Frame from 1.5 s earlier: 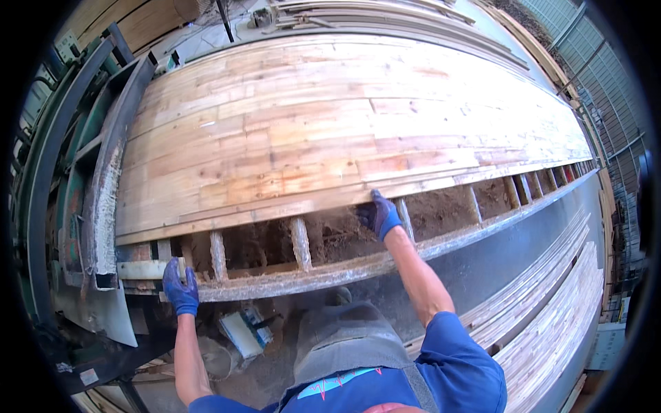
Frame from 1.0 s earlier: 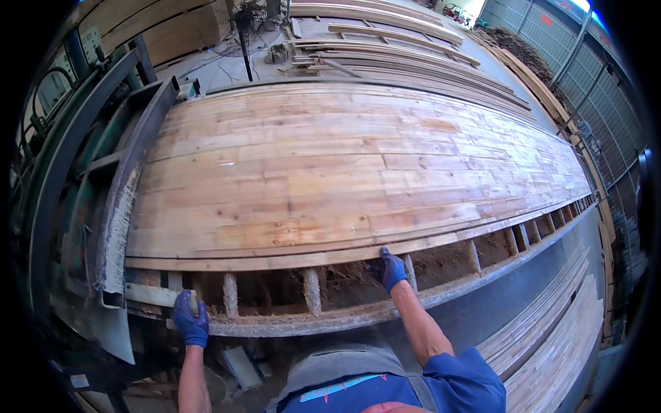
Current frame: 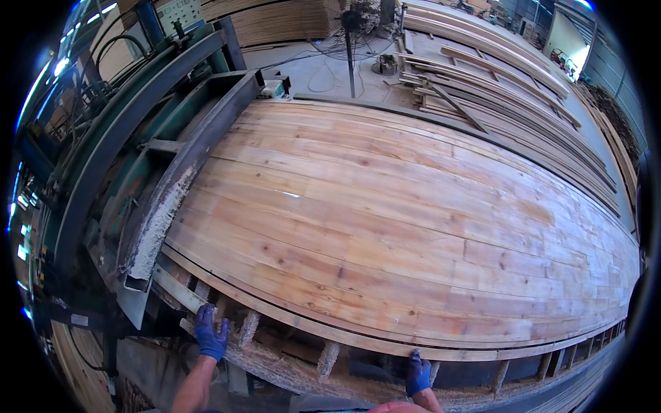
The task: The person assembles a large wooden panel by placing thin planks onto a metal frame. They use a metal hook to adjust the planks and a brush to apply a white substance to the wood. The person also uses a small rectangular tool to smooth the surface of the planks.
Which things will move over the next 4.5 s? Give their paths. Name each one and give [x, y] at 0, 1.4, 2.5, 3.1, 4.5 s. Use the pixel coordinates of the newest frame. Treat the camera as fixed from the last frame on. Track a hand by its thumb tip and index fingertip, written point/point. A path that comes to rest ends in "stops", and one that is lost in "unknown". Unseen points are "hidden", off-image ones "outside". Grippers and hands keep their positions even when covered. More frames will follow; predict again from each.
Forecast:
long thin wooden strip: [454, 355] [456, 353] [474, 343] [465, 337] [474, 341]
right hand: [416, 352]/[408, 355] [419, 351]/[411, 352] [415, 342]/[405, 343] stops

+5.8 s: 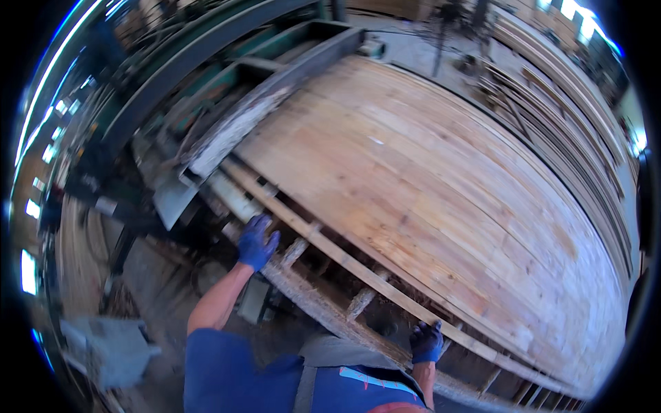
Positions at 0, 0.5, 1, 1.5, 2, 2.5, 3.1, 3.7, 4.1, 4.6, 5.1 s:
metal hook rod: hidden [180, 139] [199, 118] [207, 104] [453, 263] [496, 394] outside hidden hidden hidden hidden
long thin wooden strip: [460, 337] [464, 343] [559, 342] stops
left hand: [277, 233]/[269, 219] [267, 221]/[262, 210] [197, 139]/[189, 131] [207, 139]/[209, 142] [392, 296]/[394, 286] [450, 390]/[458, 386] outside unknown
right hand: [441, 323]/[428, 322] [443, 325]/[429, 325] [409, 329]/[400, 331] [382, 295]/[385, 291] [401, 277]/[402, 275] [456, 398]/[454, 392] outside outside unknown

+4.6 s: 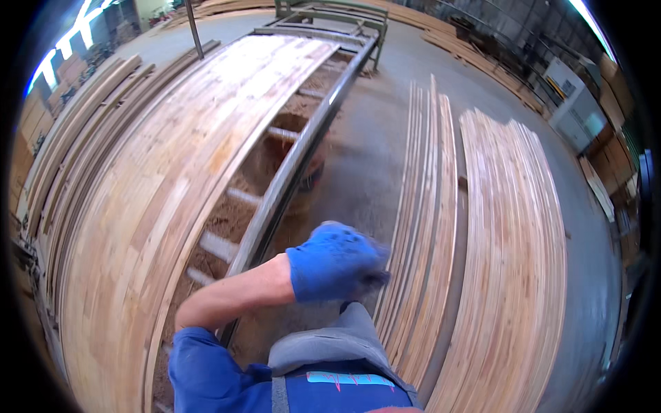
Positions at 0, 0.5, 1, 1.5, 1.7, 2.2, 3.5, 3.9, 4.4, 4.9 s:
metal hook rod: hidden [425, 161] [392, 77] [312, 35] [289, 31] [265, 38] [268, 38] [252, 53] [241, 94] [199, 133]
large panel of wooden planks: [129, 217] [129, 217] [129, 217] [129, 217] [129, 217] [225, 73] [210, 122] [121, 348] stops
left hand: [380, 278]/[370, 262] [332, 136]/[327, 136] [318, 94]/[305, 93] [309, 101]/[295, 109] [304, 112]/[294, 121] [312, 121]/[300, 125] [307, 118]/[303, 124] [308, 112]/[307, 119] [324, 109]/[318, 121] [291, 213]/[281, 228]
right hand: [396, 361]/[392, 360] [427, 150]/[421, 153] [388, 69]/[384, 73] [320, 37]/[318, 44] [292, 35]/[293, 39] [266, 48]/[268, 48] [272, 44]/[273, 46] [265, 55]/[266, 59] [258, 96]/[261, 100] [218, 138]/[221, 140]

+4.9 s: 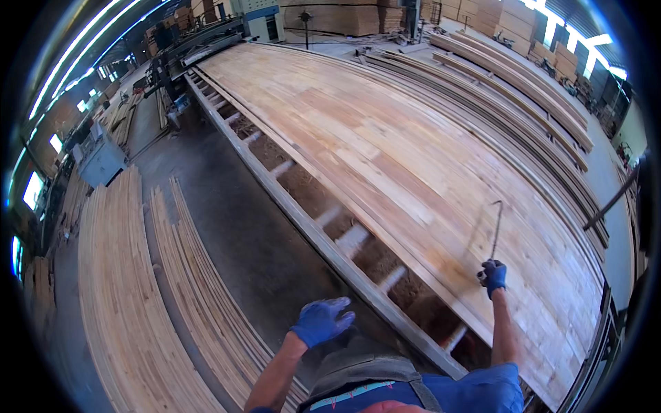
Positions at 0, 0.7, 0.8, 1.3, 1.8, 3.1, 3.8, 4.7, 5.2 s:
metal hook rod: [496, 237] [309, 120] [298, 110] [267, 79] [284, 64] [294, 66] [295, 55] [277, 48] [247, 56]
large panel of wooden planks: [346, 129] [346, 129] [346, 129] [346, 129] [346, 129] [280, 109] [308, 104] stops
long thin wooden strip: hidden hidden hidden hidden hidden [302, 51] [303, 50] [289, 35] [265, 35]
left hand: [350, 317]/[345, 303] [208, 190]/[209, 188] [206, 174]/[208, 173] [181, 148]/[181, 148] [206, 94]/[206, 94] [207, 97]/[210, 94] [207, 100]/[210, 97] [208, 95]/[210, 95] [224, 65]/[229, 69]
right hand: [487, 260]/[484, 264] [309, 137]/[308, 144] [297, 126]/[297, 132] [265, 88]/[265, 92] [279, 71]/[277, 75] [287, 71]/[287, 76] [294, 54]/[292, 54] [270, 54]/[270, 57] [237, 64]/[238, 66]

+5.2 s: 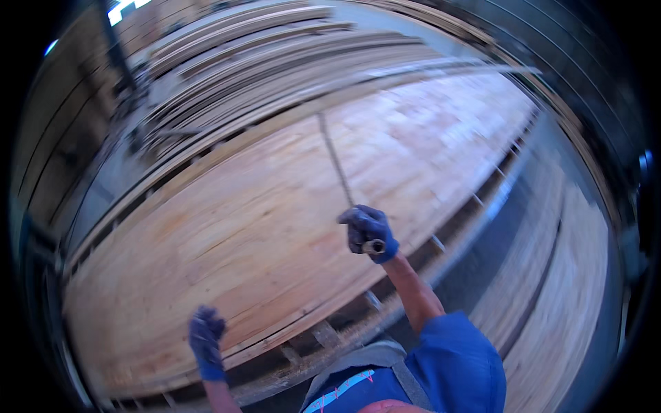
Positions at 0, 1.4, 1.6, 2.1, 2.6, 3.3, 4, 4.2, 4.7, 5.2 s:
metal hook rod: [341, 176] [523, 261] [525, 257] [536, 267] [545, 302] [554, 307] [510, 296] [466, 327] outside outside
long thin wooden strip: [315, 95] [487, 234] [477, 241] [479, 259] [470, 282] [454, 316] [414, 383] stops
left hand: [195, 322]/[207, 311] [398, 314]/[397, 311] [429, 312]/[437, 316] [468, 301]/[471, 305] [475, 305]/[480, 310] [474, 349]/[479, 348] [449, 373]/[447, 374] [437, 372]/[435, 365] outside outside
right hand: [356, 213]/[344, 222] [523, 274]/[516, 277] [523, 270]/[517, 274] [534, 278]/[531, 281] [543, 310]/[539, 314] [554, 314]/[551, 318] [520, 308]/[520, 310] [496, 321]/[494, 316] outside outside

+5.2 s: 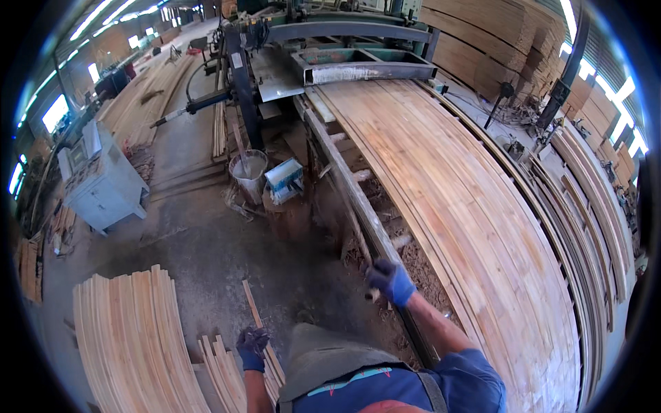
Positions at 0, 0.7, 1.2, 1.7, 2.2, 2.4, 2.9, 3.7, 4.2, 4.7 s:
long wide wooden plank: outside outside outside outside outside outside [193, 410] outside outside outside
left hand: [248, 329]/[251, 326] [247, 257]/[251, 258] [272, 275]/[276, 276] [242, 311]/[245, 308] [237, 330]/[240, 326] [247, 315]/[248, 310] [212, 261]/[217, 257] [161, 334]/[172, 330] [233, 237]/[236, 235] [308, 307]/[345, 322]
right hand: [370, 272]/[372, 274] [325, 60]/[329, 63] [320, 64]/[322, 65] [278, 131]/[278, 131] [198, 227]/[201, 225] [173, 247]/[175, 245] [157, 278]/[160, 272] [158, 279]/[165, 278] [246, 380]/[258, 371] [345, 383]/[342, 377]

